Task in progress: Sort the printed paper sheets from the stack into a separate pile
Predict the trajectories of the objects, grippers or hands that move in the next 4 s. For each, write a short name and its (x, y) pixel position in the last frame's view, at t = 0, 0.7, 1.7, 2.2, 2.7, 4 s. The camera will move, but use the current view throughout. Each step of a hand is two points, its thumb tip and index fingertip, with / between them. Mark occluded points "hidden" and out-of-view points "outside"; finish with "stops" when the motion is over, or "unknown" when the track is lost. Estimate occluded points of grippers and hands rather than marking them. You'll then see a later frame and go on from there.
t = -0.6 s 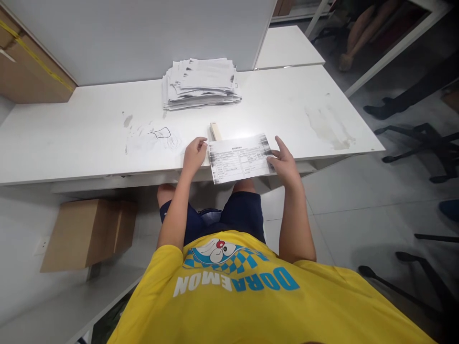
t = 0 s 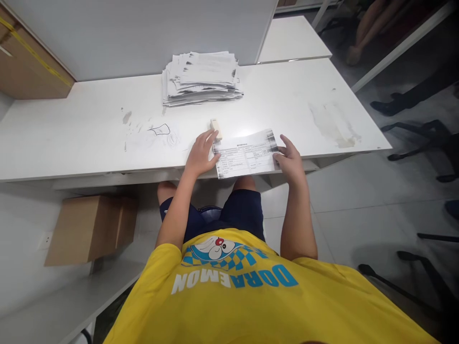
printed form sheets with dark smudged edges: (247, 155) (245, 150) (237, 57) (208, 75) (209, 69) (209, 69)
paper with black marker doodle: (151, 140) (151, 140) (151, 140) (151, 140) (151, 140) (215, 171)
left hand: (221, 153)/(218, 131) (216, 149)/(222, 142) (219, 152)/(214, 128) (219, 153)/(213, 130) (219, 152)/(213, 128) (219, 188)/(223, 186)
right hand: (274, 155)/(279, 136) (274, 153)/(279, 138) (260, 77)/(267, 53) (233, 81)/(239, 69) (227, 95)/(233, 86) (240, 177)/(232, 177)

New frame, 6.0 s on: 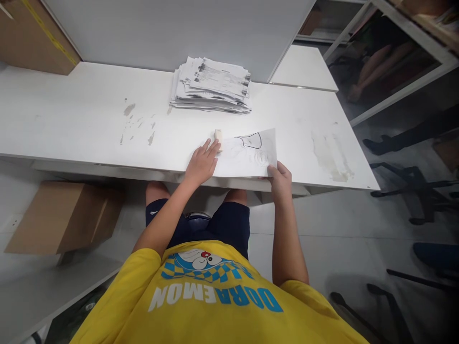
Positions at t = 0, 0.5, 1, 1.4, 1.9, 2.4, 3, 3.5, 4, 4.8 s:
paper with black marker doodle: (245, 155) (249, 156) (246, 158) (243, 161) (240, 162) (240, 160) (239, 159) (260, 174) (231, 58) (216, 84)
left hand: (216, 159)/(220, 145) (216, 160)/(220, 145) (209, 159)/(220, 146) (208, 161)/(220, 148) (209, 162)/(219, 149) (210, 164)/(217, 148) (208, 164)/(216, 149) (207, 164)/(217, 148) (210, 164)/(217, 148) (215, 165)/(218, 150)
right hand: (268, 166)/(264, 162) (273, 169)/(270, 165) (284, 164)/(272, 163) (255, 163)/(260, 147) (215, 167)/(215, 151) (216, 165)/(213, 153) (212, 166)/(211, 152) (248, 188)/(238, 170) (224, 83)/(221, 63) (211, 91)/(209, 88)

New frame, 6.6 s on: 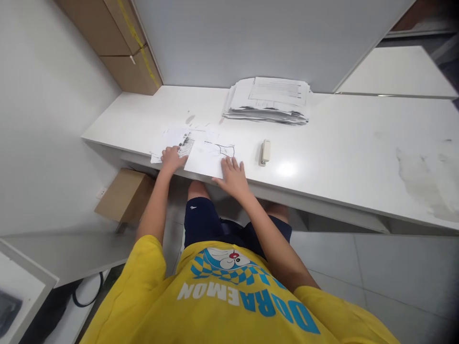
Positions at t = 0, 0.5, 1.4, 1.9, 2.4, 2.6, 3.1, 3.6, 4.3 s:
paper with black marker doodle: (214, 158) (208, 149) (212, 146) (224, 154) (223, 158) (221, 156) (246, 188) (293, 192) (276, 150)
loose bunch of printed sheets: (175, 146) (171, 142) (186, 149) stops
left hand: (186, 157)/(179, 148) (186, 143)/(179, 142) (182, 158)/(180, 161) (46, 251)/(57, 247) outside outside (203, 216)/(189, 195) (237, 205)/(237, 195) (238, 158)/(237, 152)
right hand: (214, 177)/(222, 159) (208, 168)/(216, 152) (229, 153)/(226, 143) (239, 169)/(240, 156) (235, 175)/(238, 163) (235, 172)/(242, 165) (245, 195)/(253, 189) (297, 208)/(304, 205) (299, 170)/(293, 168)

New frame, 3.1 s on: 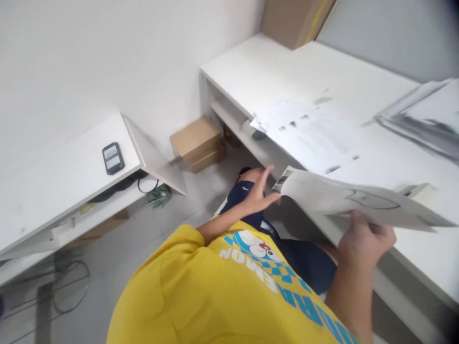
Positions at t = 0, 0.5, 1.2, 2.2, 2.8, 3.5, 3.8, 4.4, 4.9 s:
paper with black marker doodle: (355, 200) (451, 249) outside (438, 196) (409, 216) (453, 241) outside (450, 238) outside
left hand: (280, 191)/(271, 164) (331, 207)/(330, 199) (369, 162)/(374, 156) (373, 166)/(374, 160) (347, 180)/(353, 173) (379, 187)/(392, 187) (380, 193)/(392, 189) (367, 183)/(394, 187) (369, 182)/(403, 180)
right hand: (349, 204)/(362, 206) (413, 263)/(428, 268) outside/(453, 224) (442, 234)/(427, 228) (428, 252)/(416, 244) outside outside outside outside

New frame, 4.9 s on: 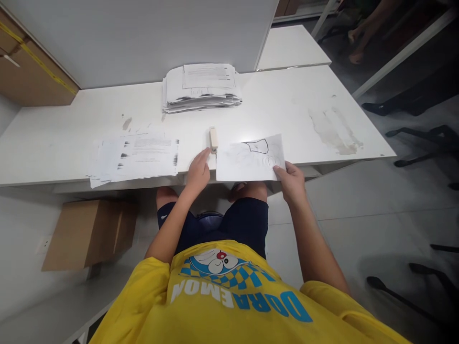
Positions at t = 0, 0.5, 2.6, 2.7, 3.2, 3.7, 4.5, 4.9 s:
paper with black marker doodle: (250, 159) (246, 159) (206, 82) stops
loose bunch of printed sheets: (133, 158) (133, 158) (133, 158) (133, 158) (133, 158) (133, 158) (133, 158) (125, 165)
printed text sheets with black edge marks: (149, 156) (149, 156) (149, 156) (149, 161) (187, 174) (193, 172) (178, 163) (182, 156)
left hand: (204, 164)/(211, 149) (213, 155)/(219, 143) (193, 174)/(177, 154) (174, 182)/(170, 165) (178, 194)/(187, 186) (154, 176)/(153, 166) (141, 178)/(142, 178) (118, 168)/(107, 169)
right hand: (273, 166)/(271, 161) (271, 165)/(271, 156) (254, 130)/(251, 128) (247, 143)/(244, 140) (202, 186)/(204, 183) (209, 173)/(209, 172) (203, 165)/(203, 165) (205, 158)/(207, 160)

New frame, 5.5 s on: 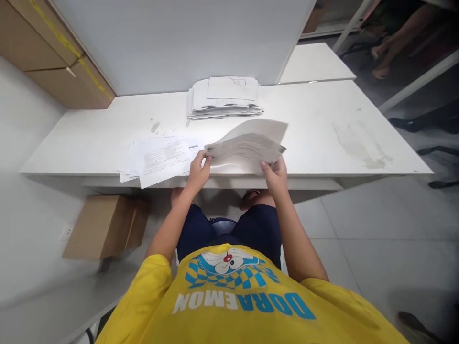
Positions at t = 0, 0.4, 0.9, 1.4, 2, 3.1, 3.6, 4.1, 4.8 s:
printed text sheets with black edge marks: (244, 151) (244, 152) (243, 154) (258, 168) (266, 160) (265, 154) (271, 72) (229, 92) (227, 96)
left hand: (210, 155)/(210, 156) (215, 156)/(214, 151) (213, 158)/(212, 156) (217, 165)/(217, 163) (237, 152)/(242, 143) (229, 164)/(242, 151) (235, 161)/(238, 144) (236, 164)/(236, 143) (221, 174)/(215, 155)
right hand: (261, 161)/(265, 156) (260, 163)/(263, 155) (267, 159)/(267, 156) (277, 170)/(277, 168) (289, 167)/(291, 162) (289, 164)/(289, 163) (289, 94)/(290, 89) (248, 91)/(251, 86) (282, 154)/(282, 145)

